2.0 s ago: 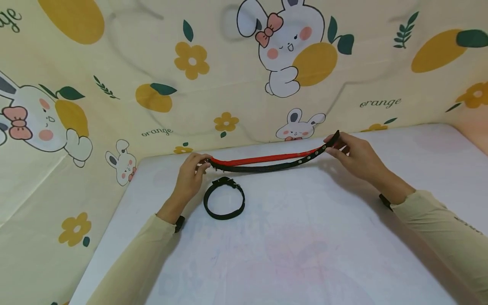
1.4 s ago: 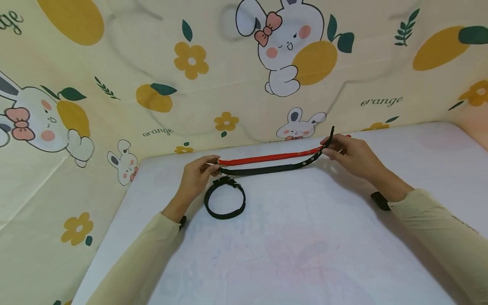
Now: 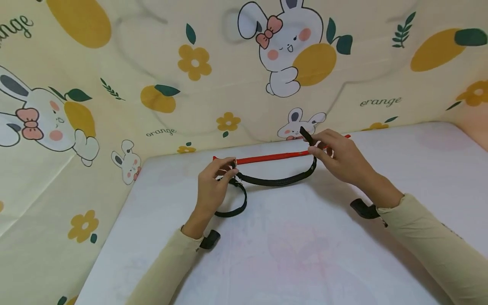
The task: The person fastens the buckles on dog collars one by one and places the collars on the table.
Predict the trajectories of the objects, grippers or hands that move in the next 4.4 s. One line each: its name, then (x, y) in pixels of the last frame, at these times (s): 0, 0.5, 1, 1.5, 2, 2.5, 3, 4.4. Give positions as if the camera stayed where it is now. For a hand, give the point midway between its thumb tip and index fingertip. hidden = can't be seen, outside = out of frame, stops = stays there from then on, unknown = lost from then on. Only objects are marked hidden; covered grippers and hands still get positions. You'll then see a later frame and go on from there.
black dog collar: (276, 182) (277, 185) (275, 183) (272, 180) (270, 175) (269, 177) (268, 178) (267, 169)
left hand: (242, 164) (248, 158) (249, 156) (257, 161) (265, 168) (266, 170) (264, 169) (252, 159)
right hand: (313, 146) (301, 151) (296, 152) (290, 158) (285, 164) (282, 167) (281, 167) (283, 161)

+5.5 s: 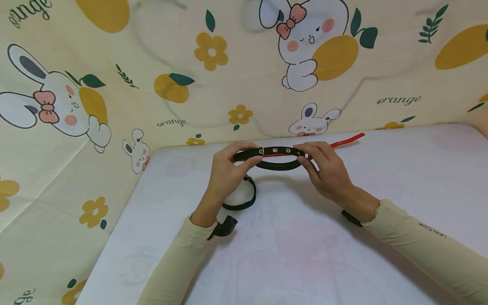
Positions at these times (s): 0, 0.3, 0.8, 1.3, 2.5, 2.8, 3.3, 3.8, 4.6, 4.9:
black dog collar: (278, 166) (278, 167) (278, 165) (273, 165) (270, 176) (272, 174) (271, 171) (273, 174) stops
left hand: (265, 153) (269, 156) (273, 153) (272, 146) stops
right hand: (301, 153) (300, 154) (293, 155) (278, 148) (282, 142) (283, 142) (281, 146) stops

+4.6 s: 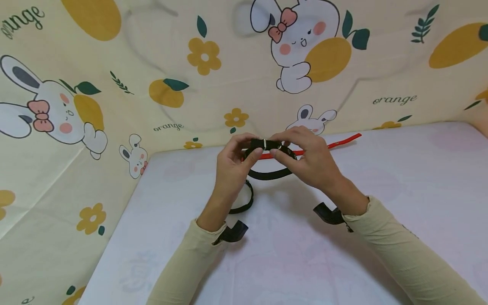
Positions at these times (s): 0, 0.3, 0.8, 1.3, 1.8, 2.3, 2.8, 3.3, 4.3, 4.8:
left hand: (264, 144) (265, 146) (260, 143) (264, 146) (256, 141) (260, 145) (255, 141) (262, 144) (253, 139) (254, 140)
right hand: (274, 148) (274, 150) (276, 147) (276, 148) (277, 147) (272, 151) (273, 152) (279, 141) (280, 140) (287, 135)

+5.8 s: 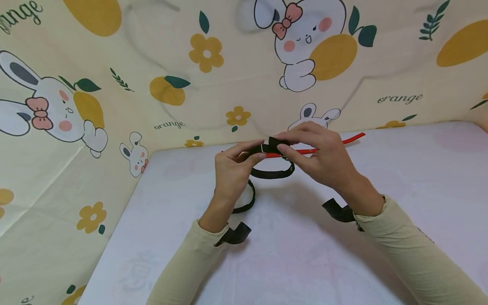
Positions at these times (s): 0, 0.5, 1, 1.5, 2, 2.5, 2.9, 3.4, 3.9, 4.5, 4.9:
black dog collar: (272, 175) (272, 178) (273, 176) (275, 181) (270, 176) (282, 169) (287, 178) (287, 186) (285, 196) (279, 202) (279, 201)
left hand: (269, 147) (271, 148) (271, 150) (274, 149) (258, 139) (259, 140) (267, 144) (267, 148) (272, 172) (268, 179) (246, 160)
right hand: (282, 145) (283, 150) (280, 151) (280, 152) (287, 155) (301, 135) (301, 133) (308, 155) (304, 171) (297, 181) (314, 153)

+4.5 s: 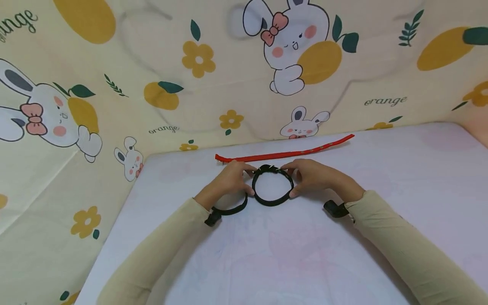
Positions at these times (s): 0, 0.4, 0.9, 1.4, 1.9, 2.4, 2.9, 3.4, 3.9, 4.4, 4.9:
red dog collar: (284, 155) (284, 155) (284, 155) (281, 155) (279, 156) (277, 156) (275, 157) (272, 159) (273, 163) (272, 178) (272, 179)
left hand: (261, 181) (240, 162) (218, 162) (222, 159) (220, 162) (217, 161) (216, 160) (216, 151) (214, 146) (225, 146) (233, 138)
right hand: (289, 182) (305, 154) (348, 131) (348, 142) (345, 148) (337, 145) (332, 142) (323, 137) (324, 130) (311, 138) (301, 131)

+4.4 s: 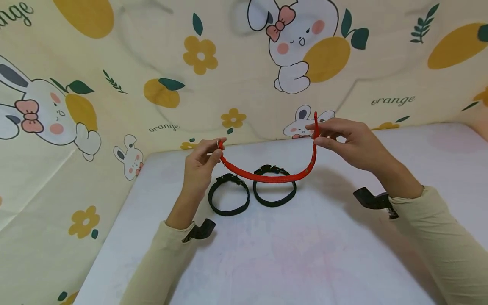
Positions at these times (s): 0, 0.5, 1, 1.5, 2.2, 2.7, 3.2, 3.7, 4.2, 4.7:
left hand: (228, 145) (236, 138) (241, 140) (248, 143) (257, 148) (263, 151) (264, 155) (263, 153) (256, 148) (264, 154)
right hand: (317, 138) (307, 131) (299, 138) (288, 146) (280, 155) (279, 159) (277, 161) (275, 163) (283, 157) (280, 159)

